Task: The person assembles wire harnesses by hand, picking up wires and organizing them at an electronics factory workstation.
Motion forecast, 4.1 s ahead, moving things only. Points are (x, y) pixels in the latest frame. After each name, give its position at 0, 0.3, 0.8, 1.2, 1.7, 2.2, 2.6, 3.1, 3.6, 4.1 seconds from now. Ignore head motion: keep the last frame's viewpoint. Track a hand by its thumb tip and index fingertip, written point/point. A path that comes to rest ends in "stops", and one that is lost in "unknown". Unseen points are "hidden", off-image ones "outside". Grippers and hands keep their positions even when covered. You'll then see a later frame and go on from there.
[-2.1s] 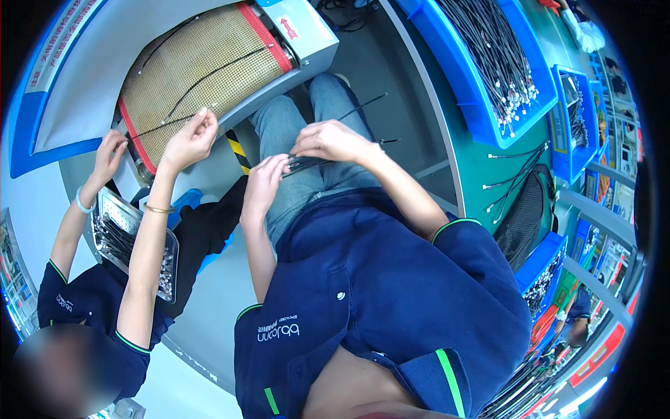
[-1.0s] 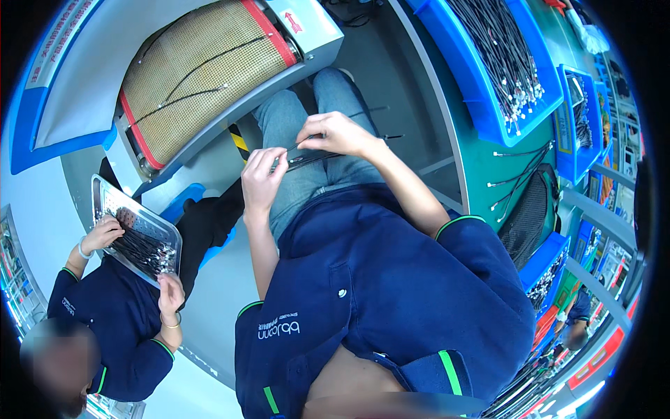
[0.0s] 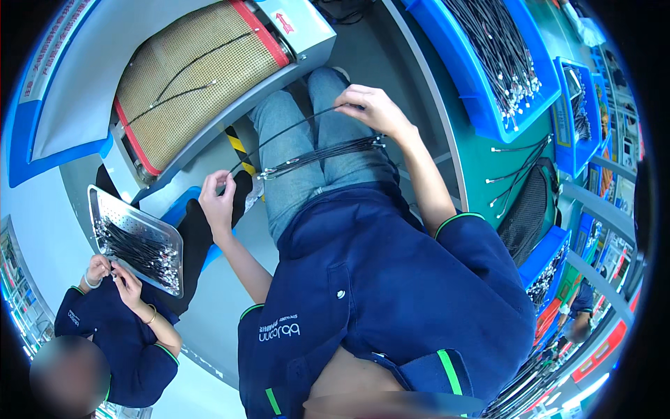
black cable with metal connectors: (285, 130) (280, 134) (275, 137) (238, 137) (156, 100) (173, 86) stops
black cable with metal connectors: hidden hidden hidden hidden hidden (308, 145) (300, 143) (308, 144) (318, 134) (317, 134)
left hand: (229, 175)/(226, 173) (222, 180)/(218, 178) (218, 183)/(215, 180) (196, 177)/(193, 173) (142, 145)/(134, 140) (237, 161)/(236, 151) (255, 164)/(252, 152) (262, 167)/(262, 159) stops
right hand: (339, 109)/(338, 104) (338, 109)/(337, 103) (333, 115)/(335, 111) (313, 106)/(314, 100) (245, 58)/(245, 50) (309, 146)/(310, 139) (304, 142)/(304, 138) (293, 152)/(288, 146) (279, 160)/(275, 153) (276, 158)/(271, 152)

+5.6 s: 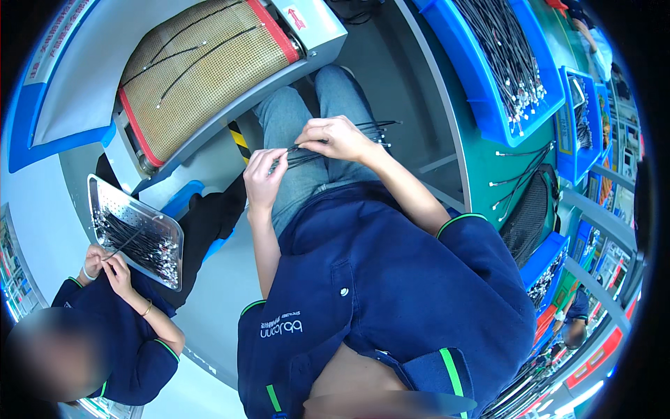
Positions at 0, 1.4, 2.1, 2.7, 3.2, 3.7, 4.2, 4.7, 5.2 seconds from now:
black cable with metal connectors: (343, 128) (291, 130) (281, 134) (192, 75) (191, 75) (194, 60) stops
black cable with metal connectors: hidden hidden hidden hidden hidden hidden (311, 139) (307, 137) (300, 116)
left hand: (284, 154)/(281, 150) (228, 172)/(225, 169) (215, 175)/(212, 171) (128, 131)/(125, 130) (126, 126)/(123, 125) (124, 130)/(119, 123) (228, 151)/(228, 139) (267, 159)/(265, 148) (235, 165)/(236, 161)
right hand: (304, 145)/(300, 140) (349, 109)/(350, 105) (338, 115)/(339, 111) (242, 31)/(243, 25) (236, 34)/(237, 29) (274, 47)/(274, 40) (312, 136)/(313, 130) (308, 140)/(308, 135) (347, 115)/(340, 108)

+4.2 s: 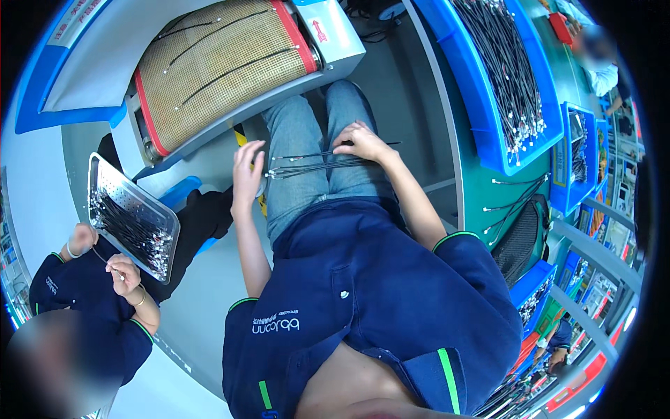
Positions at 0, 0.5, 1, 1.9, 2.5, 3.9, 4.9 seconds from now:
black cable with metal connectors: (335, 153) (333, 151) (328, 131) (395, 127) (395, 130) (383, 130) (323, 120)
left hand: (261, 152)/(262, 141) (295, 165)/(294, 155) (264, 166)/(265, 163) (334, 101)/(332, 81) (355, 160)/(354, 151) (333, 142)/(332, 135) (262, 151)/(259, 147)
right hand: (337, 150)/(338, 145) (334, 153)/(334, 149) (372, 137)/(367, 129) (375, 135)/(372, 130) (374, 124)/(372, 119) (345, 142)/(344, 135) (388, 118)/(387, 111)

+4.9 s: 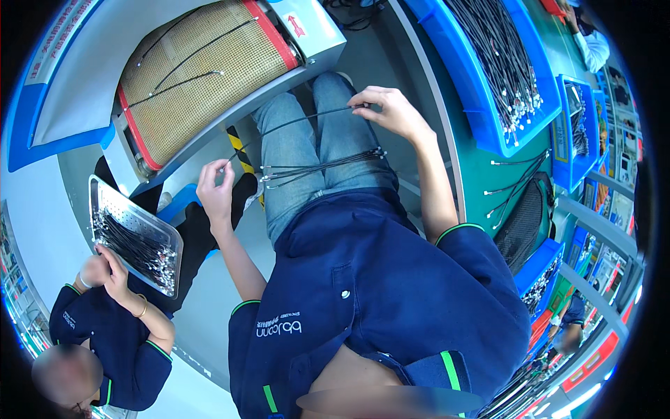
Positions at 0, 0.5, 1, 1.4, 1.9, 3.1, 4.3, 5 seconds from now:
black cable with metal connectors: (293, 120) (292, 124) (282, 127) (255, 122) (159, 73) (183, 64) stops
black cable with metal connectors: hidden hidden hidden hidden hidden (282, 166) (329, 128) (337, 142)
left hand: (228, 164)/(224, 161) (225, 169)/(222, 166) (219, 169)/(216, 165) (198, 161)/(195, 158) (128, 122)/(124, 120) (238, 182)/(238, 176) (279, 173)/(278, 167) (282, 170)/(278, 164)
right hand: (355, 110)/(354, 103) (353, 109)/(351, 102) (345, 111)/(346, 107) (323, 105)/(325, 100) (228, 40)/(232, 31) (301, 162)/(299, 157) (290, 170)/(287, 164) (293, 170)/(292, 163)

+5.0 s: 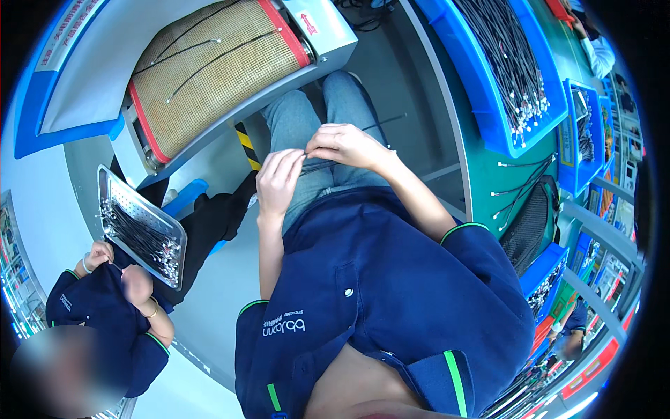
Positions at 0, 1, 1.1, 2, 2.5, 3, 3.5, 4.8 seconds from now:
black cable with metal connectors: (356, 131) (324, 138) (322, 140) (292, 138) (293, 140) (295, 141) (281, 140) (209, 61)
left hand: (301, 157)/(298, 150) (290, 145)/(288, 133) (289, 144)/(290, 132) (249, 154)/(251, 147) (252, 157)/(253, 148) (253, 157)/(254, 148) (232, 159)/(234, 150) (241, 219)/(239, 223)
right hand: (313, 157)/(311, 150) (306, 140)/(304, 133) (302, 143)/(302, 135) (344, 124)/(343, 118) (348, 127)/(349, 123) (347, 130)/(349, 126) (338, 127)/(337, 107) (235, 104)/(235, 99)

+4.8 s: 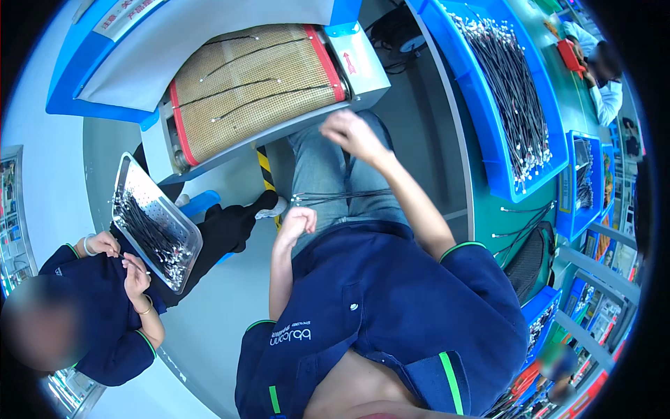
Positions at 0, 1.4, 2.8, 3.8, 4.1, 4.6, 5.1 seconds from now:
black cable with metal connectors: hidden (377, 181) (398, 170) (398, 177) (396, 176) (395, 223) (375, 244)
left hand: (307, 225)/(306, 227) (335, 189)/(336, 186) (351, 185)/(348, 182) (351, 185)/(352, 180) (349, 188)/(349, 184) (354, 232)/(354, 229) (343, 247)/(343, 246)
right hand: (325, 136)/(324, 131) (384, 177)/(383, 173) (364, 181)/(362, 176) (361, 185)/(361, 179) (365, 187)/(364, 180) (363, 233)/(363, 227) (358, 247)/(357, 243)

